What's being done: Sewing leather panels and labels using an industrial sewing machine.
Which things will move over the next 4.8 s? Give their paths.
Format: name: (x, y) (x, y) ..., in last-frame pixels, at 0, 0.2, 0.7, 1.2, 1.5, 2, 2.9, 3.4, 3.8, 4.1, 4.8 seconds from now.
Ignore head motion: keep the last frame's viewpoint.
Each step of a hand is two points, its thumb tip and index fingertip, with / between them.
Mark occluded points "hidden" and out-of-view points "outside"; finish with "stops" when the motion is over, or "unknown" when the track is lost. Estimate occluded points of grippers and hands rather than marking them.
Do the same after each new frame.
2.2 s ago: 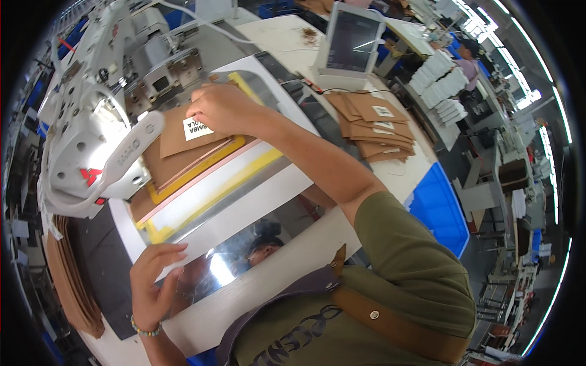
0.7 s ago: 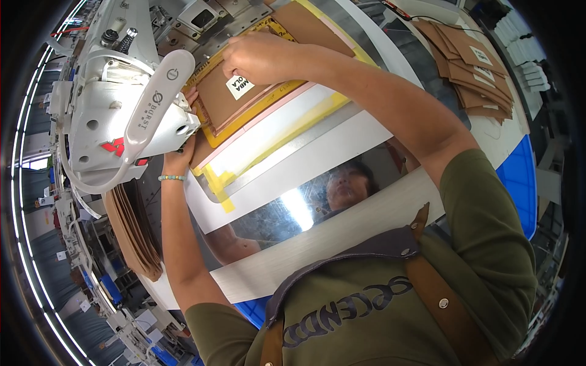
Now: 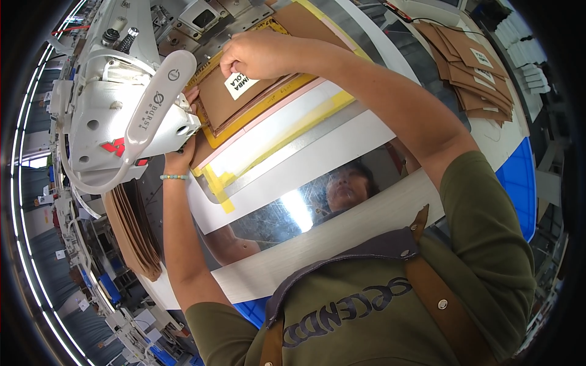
small brown leather pocket with white label: (242, 80) (243, 82) (241, 83) (238, 84) (238, 83) (240, 83) (245, 79) (246, 76) (243, 73) (247, 71) (257, 96)
large brown leather panel: (256, 82) (256, 82) (256, 82) (256, 82) (256, 82) (256, 82) (256, 82) (256, 82) (256, 82) (256, 82) (260, 99)
left hand: (195, 110)/(191, 89) (200, 112)/(196, 91) (203, 111)/(202, 95) (194, 119)/(190, 94) (198, 118)/(191, 94) (201, 113)/(197, 93) (207, 116)/(199, 91) (201, 115)/(197, 89) (200, 109)/(191, 87) (202, 112)/(198, 91) (187, 129)/(185, 119)
right hand: (239, 68)/(234, 77) (244, 71)/(235, 78) (240, 78)/(238, 77) (237, 80)/(237, 80) (238, 80)/(237, 80) (241, 80)/(238, 80) (236, 110)/(219, 123) (237, 113)/(221, 123) (231, 115)/(220, 121) (233, 115)/(223, 120) (233, 111)/(222, 114)

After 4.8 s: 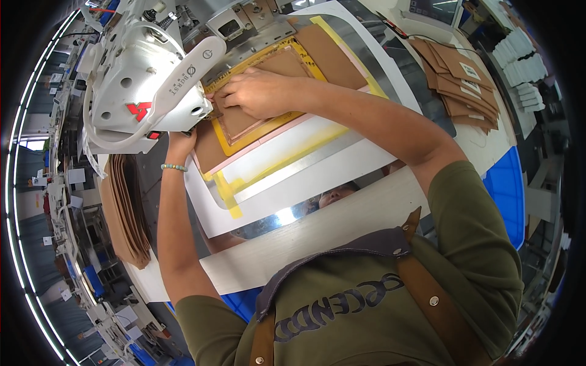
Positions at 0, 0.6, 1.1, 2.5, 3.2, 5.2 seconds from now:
small brown leather pocket with white label: (264, 95) (271, 117) (270, 117) (267, 118) (266, 127) (223, 151)
large brown leather panel: (267, 97) (274, 119) (273, 118) (269, 119) (267, 127) (227, 150)
left hand: (194, 121)/(193, 111) (195, 153)/(200, 145) (250, 149)/(256, 127) (268, 137)/(266, 114) (284, 129)/(285, 108) (258, 175)/(262, 149)
right hand: (241, 106)/(230, 108) (253, 119)/(239, 123) (326, 97)/(305, 85) (321, 95)/(303, 86) (310, 105)/(296, 97) (290, 146)/(271, 145)

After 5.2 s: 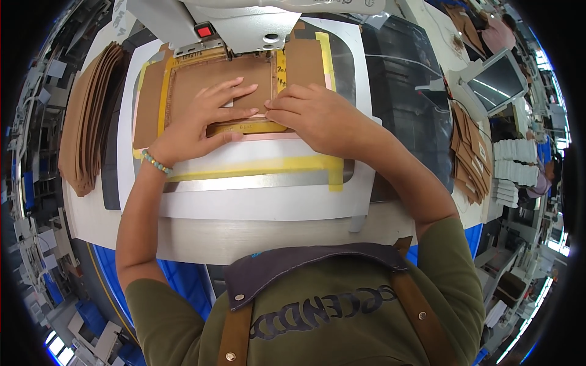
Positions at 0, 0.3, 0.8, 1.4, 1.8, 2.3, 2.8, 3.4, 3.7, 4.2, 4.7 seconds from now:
small brown leather pocket with white label: (221, 93) (221, 84) (219, 62) (221, 44) (229, 49) (229, 49) (229, 49) (302, 38) (164, 83) (131, 257) (161, 280)
large brown leather panel: (225, 94) (225, 85) (222, 63) (229, 45) (240, 52) (240, 52) (303, 47) (303, 41) (167, 84) (125, 248) (157, 273)
translucent white plastic strip: (361, 210) (361, 210) (361, 210) (361, 210) (375, 126) (399, 122) (413, 136) (350, 146) (333, 152) (324, 161) (321, 163)
left hand: (240, 140)/(258, 113) (243, 126)/(259, 103) (241, 99)/(255, 77) (238, 75)/(243, 58) (132, 92)/(132, 75) (150, 90)/(149, 69) (215, 60)/(209, 54) (200, 49)/(199, 50) (96, 128)/(96, 101) (125, 305)/(110, 299) (168, 309)/(158, 309)
right hand: (290, 124)/(270, 113) (316, 92)/(298, 83) (328, 75)/(315, 68) (347, 65)/(333, 55) (374, 152)/(358, 135) (395, 144)/(392, 124) (410, 136)/(408, 125) (345, 142)/(335, 136) (348, 140)/(339, 135) (354, 131)/(345, 127) (352, 131)/(342, 129)

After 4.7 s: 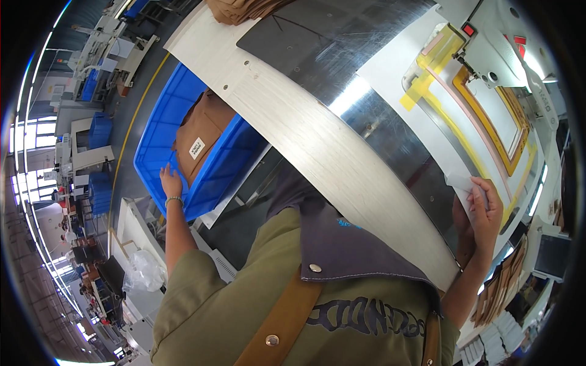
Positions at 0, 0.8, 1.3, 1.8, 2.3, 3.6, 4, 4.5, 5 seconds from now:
translucent white plastic strip: (465, 187) (530, 120) hidden hidden hidden hidden hidden hidden hidden
left hand: (179, 171)/(170, 164) (341, 27)/(353, 14) (441, 109)/(447, 83) (448, 112)/(454, 79) unknown
right hand: (476, 190)/(471, 182) (519, 124)/(514, 120) (496, 123)/(492, 120) (485, 109)/(482, 105) (512, 152)/(510, 152) (515, 153)/(512, 156) (480, 100)/(474, 102) (522, 159)/(517, 151) (524, 159)/(518, 153)

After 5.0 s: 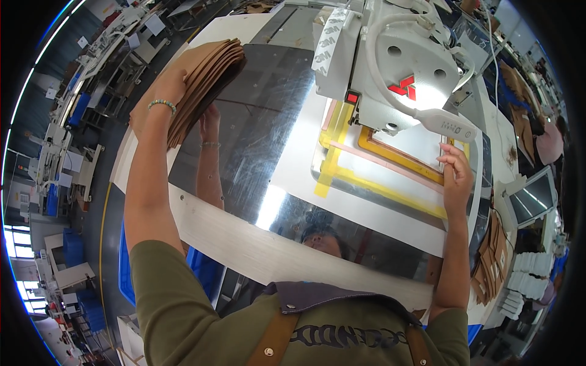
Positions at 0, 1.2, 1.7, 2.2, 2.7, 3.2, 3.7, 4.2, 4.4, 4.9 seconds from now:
large brown leather panel: (165, 90) (232, 124) (233, 129) (245, 128) (223, 216) (284, 285) (278, 244) (273, 244) (275, 246) (280, 264)
large brown leather panel: (168, 92) (230, 125) (232, 129) (240, 128) (219, 111) (226, 131) (229, 139) stops
left hand: (182, 78)/(184, 77) (257, 170)/(259, 165) (232, 101)/(230, 91) (239, 106)/(237, 93) (218, 102)/(211, 89) (221, 110)/(216, 105) (201, 194)/(196, 187) (185, 209)/(181, 200) (183, 204)/(181, 198) (179, 234)/(181, 228)
right hand: (449, 162)/(441, 161) (327, 183)/(313, 168) (285, 178)/(282, 174) (278, 157)/(274, 152) (257, 273)/(251, 263) (302, 253)/(295, 236) (327, 187)/(328, 177) (332, 215)/(329, 203) (338, 206)/(335, 202) (366, 254)/(363, 254)

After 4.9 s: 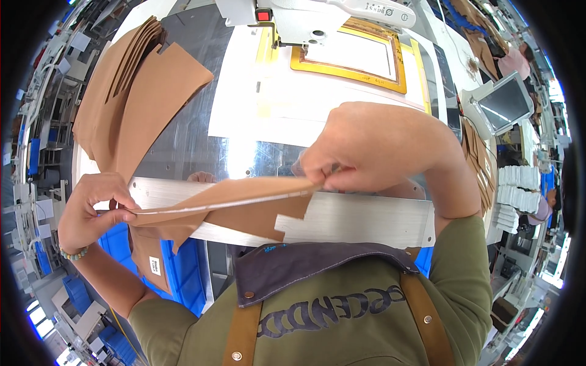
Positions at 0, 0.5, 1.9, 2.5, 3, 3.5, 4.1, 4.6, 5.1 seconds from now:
large brown leather panel: (229, 209) (145, 42) (211, 67) (303, 55) (346, 56) stops
left hand: (130, 217)/(129, 210) (40, 89)/(42, 76) (139, 118)/(142, 107) (207, 92)/(219, 76) (254, 81)/(271, 67) (254, 89)/(265, 65) (255, 88)/(262, 64) (260, 91)/(264, 64) (255, 96)/(259, 70)
right hand: (329, 173)/(326, 175) (248, 20)/(257, 14) (294, 90)/(297, 89) (385, 105)/(387, 105) (420, 108)/(421, 102) (412, 119)/(416, 101) (413, 118)/(417, 95) (413, 120)/(413, 99) (412, 121)/(413, 98)

